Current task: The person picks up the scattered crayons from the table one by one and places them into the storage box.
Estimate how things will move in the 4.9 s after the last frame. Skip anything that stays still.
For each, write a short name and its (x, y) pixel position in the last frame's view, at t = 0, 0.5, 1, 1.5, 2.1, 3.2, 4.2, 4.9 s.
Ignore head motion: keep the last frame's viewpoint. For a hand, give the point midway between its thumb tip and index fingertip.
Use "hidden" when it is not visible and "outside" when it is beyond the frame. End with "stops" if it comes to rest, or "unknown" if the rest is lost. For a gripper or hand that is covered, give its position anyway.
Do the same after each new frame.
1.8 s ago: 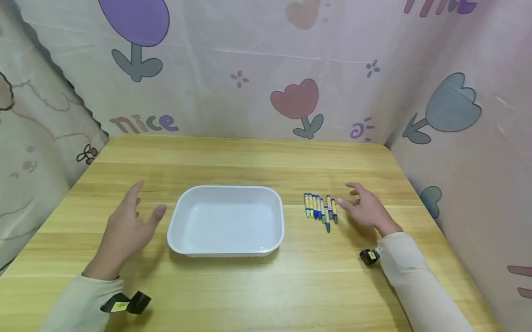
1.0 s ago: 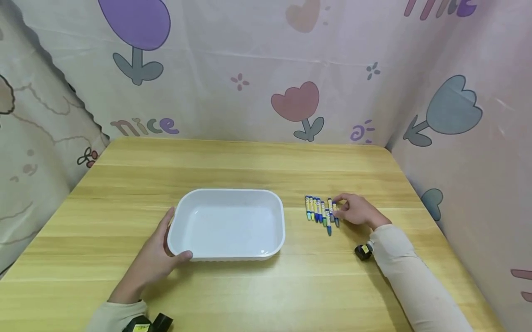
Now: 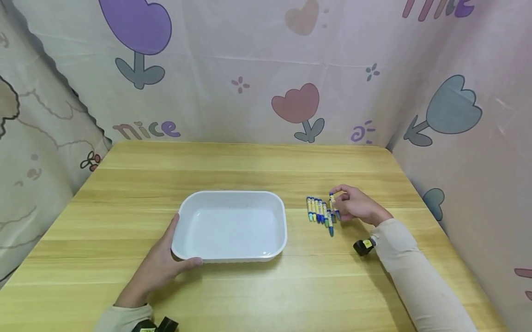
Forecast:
slate-gray crayon with yellow wrapper: (335, 207) (321, 201) (304, 198) (286, 196) (267, 196) (243, 206) (250, 222) (249, 222)
right hand: (328, 198) (313, 194) (295, 190) (276, 190) (255, 190) (230, 204) (236, 222) (239, 224)

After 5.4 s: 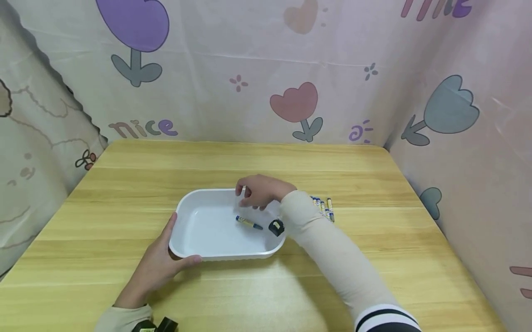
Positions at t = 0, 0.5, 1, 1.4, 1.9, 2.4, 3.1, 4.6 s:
gray crayon with yellow wrapper: (331, 210) (331, 210) (331, 210) (331, 210) (331, 209) (331, 204) (307, 196) (252, 199)
right hand: (232, 203) (264, 185) (301, 189) (319, 197) (323, 204) (323, 195) (296, 189) (238, 192)

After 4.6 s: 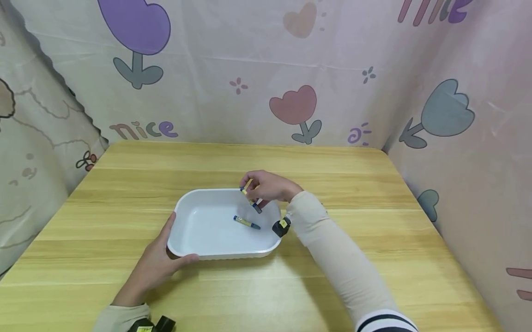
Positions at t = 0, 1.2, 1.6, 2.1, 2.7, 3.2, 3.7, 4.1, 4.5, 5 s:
gray crayon with yellow wrapper: (251, 200) (246, 227) stops
teal-blue crayon with yellow wrapper: (327, 223) (327, 223) (327, 223) (327, 223) (327, 223) (327, 223) (327, 223) (327, 223) (327, 222) (320, 212)
right hand: (237, 193) (230, 228) (230, 228) (224, 211) (257, 186) (303, 192) (323, 204) (322, 215) (323, 212) (310, 201)

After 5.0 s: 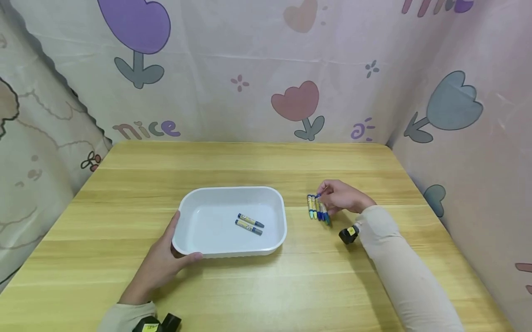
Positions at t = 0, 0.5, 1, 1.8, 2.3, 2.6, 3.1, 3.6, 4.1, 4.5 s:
teal-blue crayon with yellow wrapper: (323, 209) (313, 206) (294, 200) (267, 202) (255, 204) (249, 214) (246, 227) (230, 244) stops
right hand: (314, 198) (300, 195) (281, 193) (251, 196) (239, 201) (233, 213) (232, 227) (231, 223) (234, 202) (249, 185)

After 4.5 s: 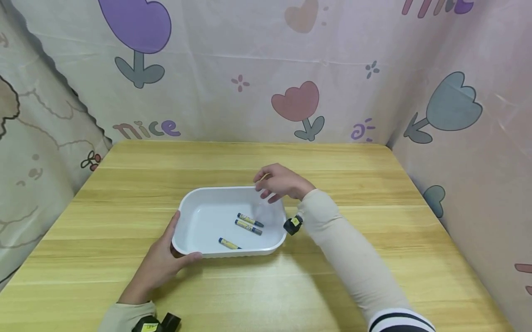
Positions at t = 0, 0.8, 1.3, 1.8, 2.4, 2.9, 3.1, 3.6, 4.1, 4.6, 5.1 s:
green crayon with yellow wrapper: (326, 212) (326, 212) (326, 212) (325, 213) (322, 204) (310, 199) (306, 199) (295, 198) (279, 195) (262, 202) (251, 204)
right hand: (249, 185) (303, 186) (321, 197) (320, 208) (314, 198) (301, 191) (296, 192) (283, 192) (266, 189) (248, 197) (235, 200)

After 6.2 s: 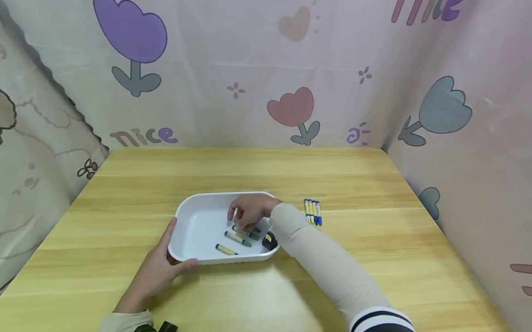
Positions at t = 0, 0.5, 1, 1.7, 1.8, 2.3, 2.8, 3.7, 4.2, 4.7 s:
dark blue crayon with yellow wrapper: (318, 213) (318, 213) (318, 213) (318, 213) (318, 213) (318, 213) (318, 213) (318, 210) (315, 205) (303, 200)
right hand: (228, 227) (225, 217) (233, 198) (269, 186) (274, 185) (293, 188) (305, 195) (313, 205) (305, 198) (293, 194)

